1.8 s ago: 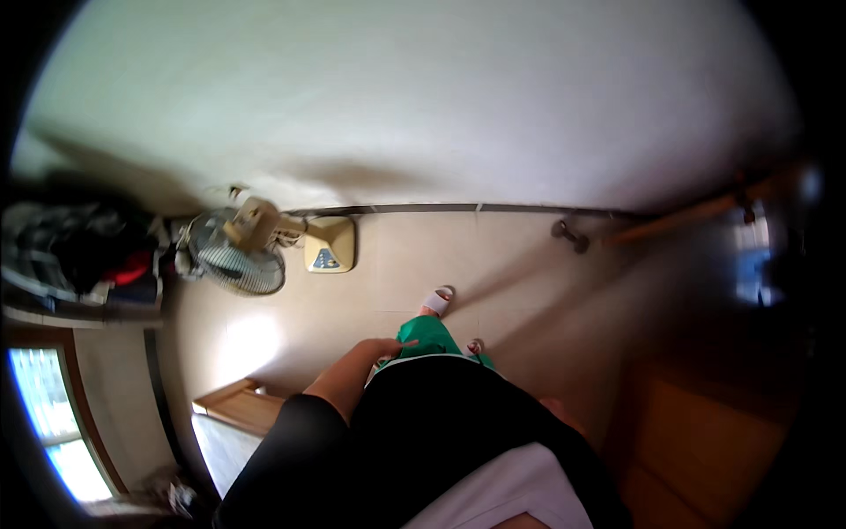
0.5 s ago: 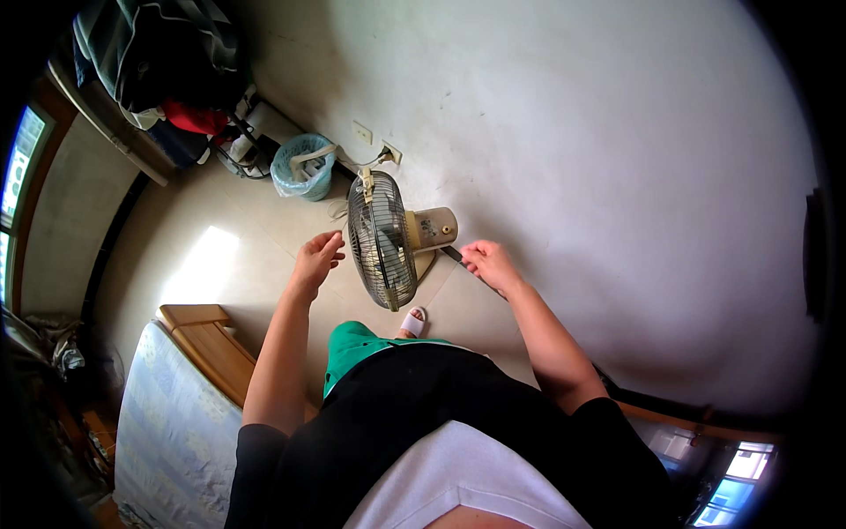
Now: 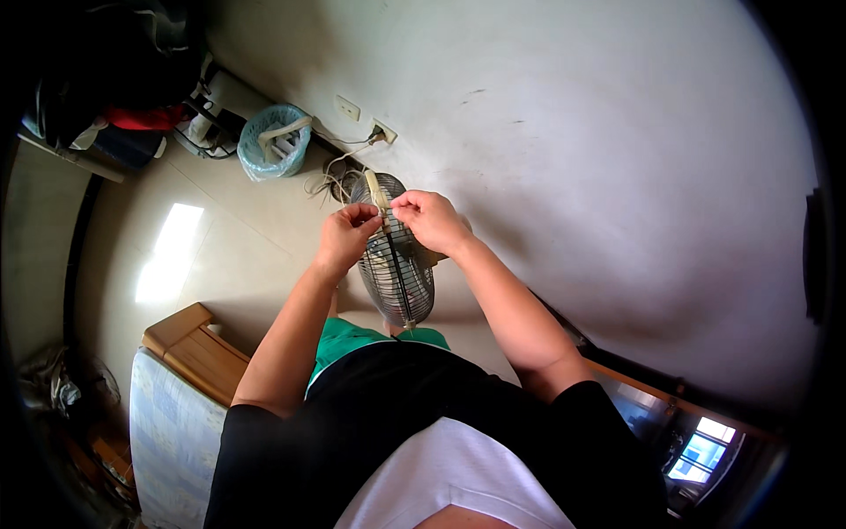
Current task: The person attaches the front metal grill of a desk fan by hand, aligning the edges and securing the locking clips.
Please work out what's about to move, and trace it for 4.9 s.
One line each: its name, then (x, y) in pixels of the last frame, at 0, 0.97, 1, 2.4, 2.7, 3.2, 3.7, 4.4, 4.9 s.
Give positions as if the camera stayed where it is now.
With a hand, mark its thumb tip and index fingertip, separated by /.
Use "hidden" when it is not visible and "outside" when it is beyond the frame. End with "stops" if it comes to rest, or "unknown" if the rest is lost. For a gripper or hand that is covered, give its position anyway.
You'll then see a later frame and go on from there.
white wire tie: (385, 209) (387, 214) (388, 213) (394, 201) (389, 205) (389, 204) (390, 197) (375, 195) (379, 201)
left hand: (378, 220)/(376, 216) (388, 229)/(388, 213) (389, 228)/(389, 213) (383, 209)/(384, 211) (385, 219)/(383, 214) (384, 216)/(381, 209) (386, 203)/(384, 206) (369, 199)/(369, 202) (379, 208)/(383, 205)
right hand: (396, 212)/(396, 210) (387, 196)/(391, 201) (388, 196)/(392, 201) (400, 194)/(402, 191) (387, 207)/(391, 210) (391, 198)/(394, 198) (394, 203)/(395, 199) (374, 197)/(381, 209) (378, 189)/(382, 197)

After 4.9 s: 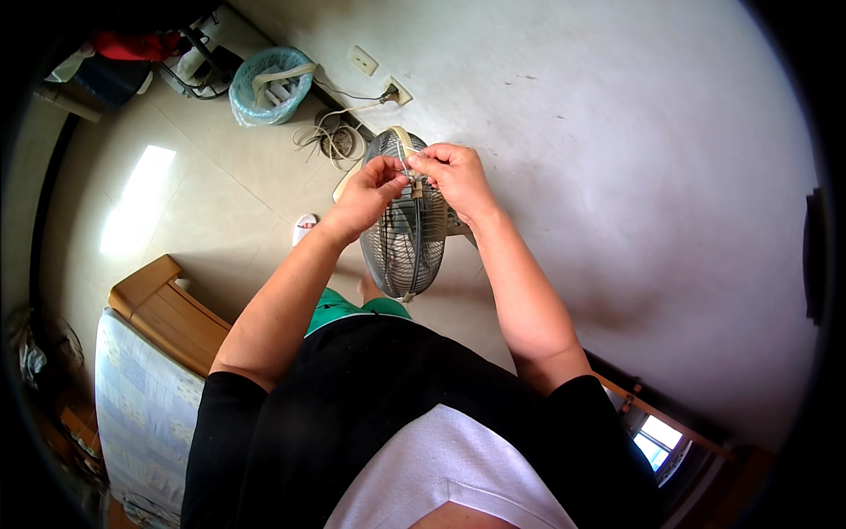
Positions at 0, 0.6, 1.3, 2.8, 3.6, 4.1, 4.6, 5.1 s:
white wire tie: (406, 169) (410, 175) (403, 177) (397, 173) (400, 168) (399, 170) (387, 166) (388, 163)
left hand: (404, 176)/(406, 173) (403, 178)/(404, 181) (400, 178)/(399, 182) (408, 194)/(406, 178) (402, 180)/(401, 181) (386, 194)/(371, 175) (400, 210)/(380, 175) (401, 213)/(381, 176)
right hand: (410, 156)/(411, 166) (418, 166)/(417, 159) (413, 184)/(421, 167) (411, 163)/(416, 168) (414, 172)/(416, 176) (425, 180)/(426, 177) stops

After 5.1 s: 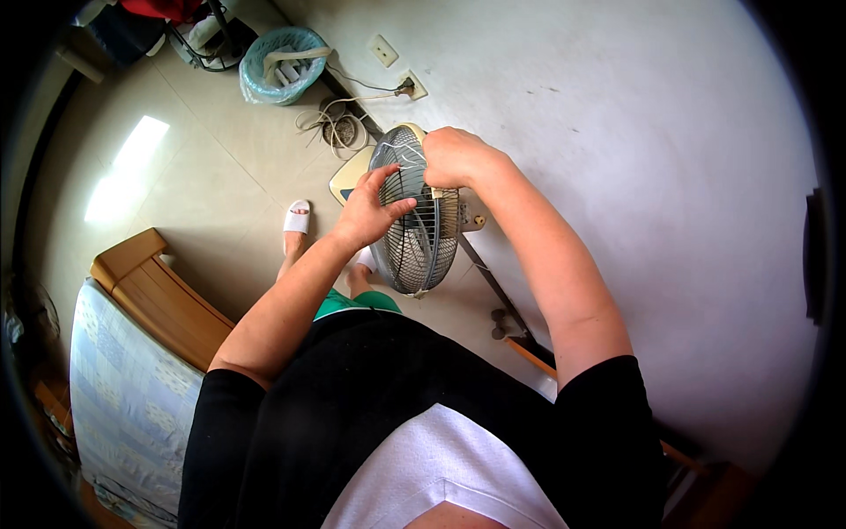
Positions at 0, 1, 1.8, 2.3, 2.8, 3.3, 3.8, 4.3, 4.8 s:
white wire tie: (407, 153) (410, 162) (417, 173) (427, 169) (432, 173) (427, 182) (417, 187) (413, 180) (411, 183)
left hand: (412, 204)/(395, 166) (415, 209)/(395, 170) (407, 189)/(392, 168) (416, 176)/(416, 167) (416, 174)/(422, 172) (417, 168)/(417, 170) (411, 169)/(409, 172) (408, 171)/(408, 167) (409, 164)/(408, 166)
right hand: (442, 174)/(441, 169) (440, 187)/(446, 181) (444, 173)/(447, 173) (437, 166)/(436, 168) (442, 169)/(441, 171) (461, 210)/(463, 208) (458, 225)/(463, 219) (459, 234)/(465, 226) (406, 236)/(436, 212)

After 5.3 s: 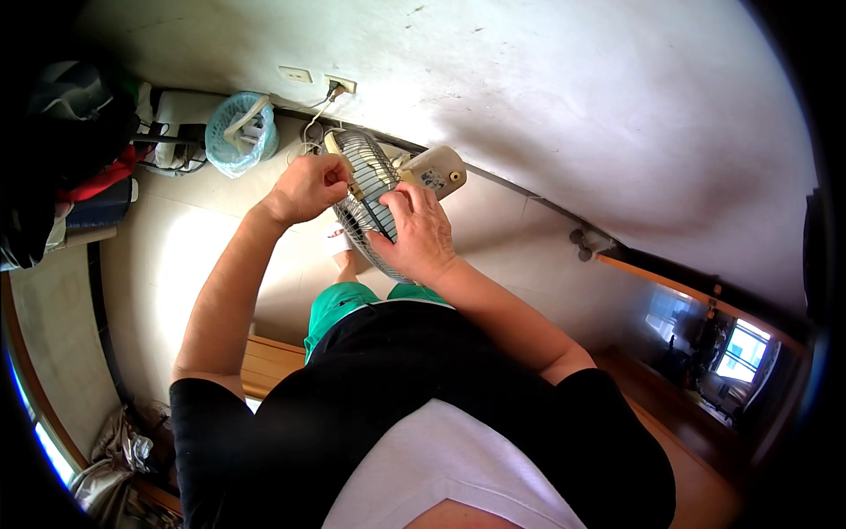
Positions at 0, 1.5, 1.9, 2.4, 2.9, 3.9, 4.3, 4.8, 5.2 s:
beige fan with metal grill: (371, 198) (369, 204) (367, 201) (363, 200) (358, 199) (346, 197) (334, 210) stops
white wire tie: (350, 189) (347, 182) (360, 177) (363, 168) (357, 173) (360, 177) (358, 179) (371, 178) (369, 184)
left hand: (340, 187)/(339, 185) (394, 221)/(345, 163) (399, 218)/(353, 164) (397, 219)/(352, 172) unknown
right hand: (377, 233)/(386, 201) (380, 178)/(382, 179) (395, 178)/(401, 173) (402, 178)/(406, 178) (394, 178)/(396, 174) (400, 179)/(386, 173) (387, 181)/(388, 174) (385, 171)/(384, 167) (387, 182)/(388, 180)

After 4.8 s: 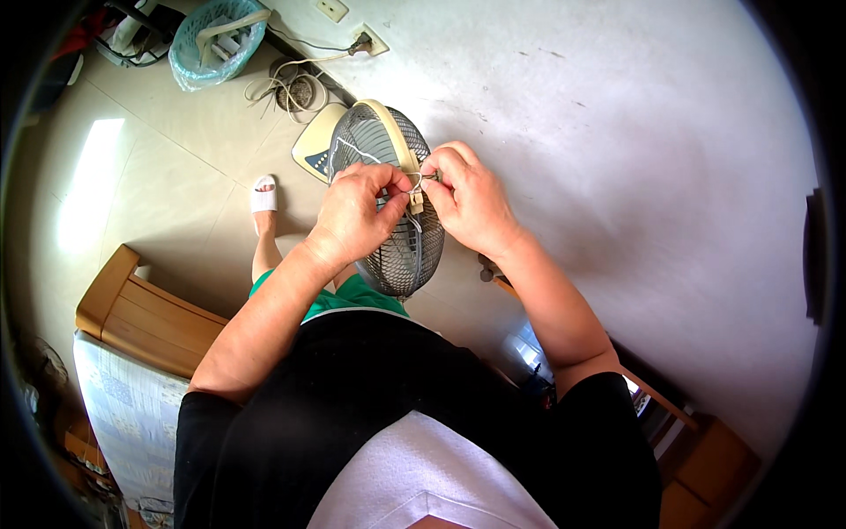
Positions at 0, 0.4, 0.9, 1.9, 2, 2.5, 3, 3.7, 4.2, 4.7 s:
beige fan with metal grill: (397, 222) (397, 222) (377, 200) (391, 222) (399, 245) (363, 279) (381, 320) (387, 324) (378, 384) (372, 356)
white wire tie: (415, 183) (406, 186) (383, 201) (383, 201) (383, 201) (383, 201) (383, 201) (383, 201) (383, 201) (387, 290)
left hand: (403, 199)/(402, 189) (399, 204)/(385, 180) (365, 196)/(340, 146) (330, 125)/(332, 125) (308, 182)/(311, 176) (265, 260)/(270, 241) (314, 292)/(309, 271) (309, 316)/(307, 277) (319, 358)/(321, 337) (375, 328)/(380, 318)
right hand: (431, 181)/(432, 176) (426, 192)/(425, 189) (402, 237)/(435, 183) (438, 255)/(408, 241) (459, 247)/(430, 243) (454, 269)/(425, 273) (457, 336)/(439, 327) (456, 349)/(435, 333) (420, 408)/(425, 396) (371, 379)/(393, 376)

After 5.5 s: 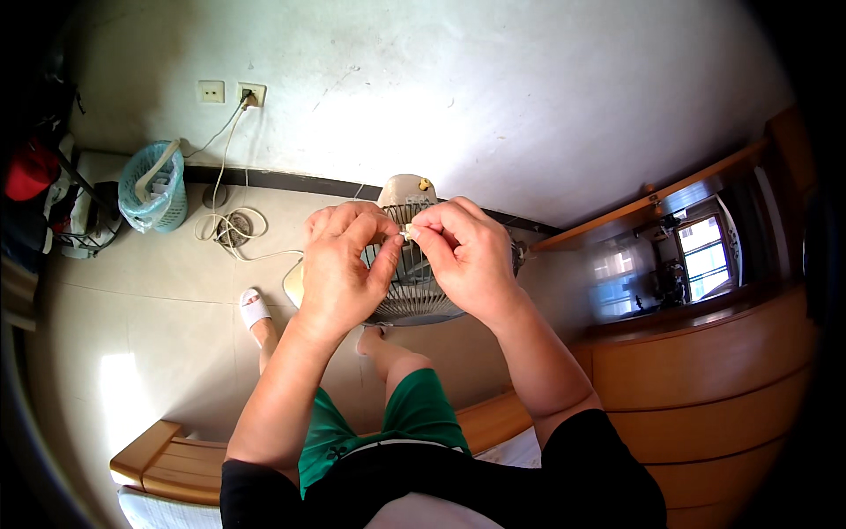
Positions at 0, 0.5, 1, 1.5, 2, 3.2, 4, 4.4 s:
white wire tie: (404, 234) (398, 242) (392, 236) (387, 244) (382, 232) (382, 234) (385, 226) (390, 226)
left hand: (392, 243)/(390, 234) (382, 234)/(384, 229) (374, 232)/(376, 225) (369, 229)/(361, 222) (371, 231)/(365, 223) (370, 229)/(366, 219) (370, 225)/(372, 213) (372, 224)/(364, 217)
right hand: (419, 229)/(424, 230) (410, 255)/(412, 252) (417, 250)/(421, 233) (428, 222)/(434, 209) unknown

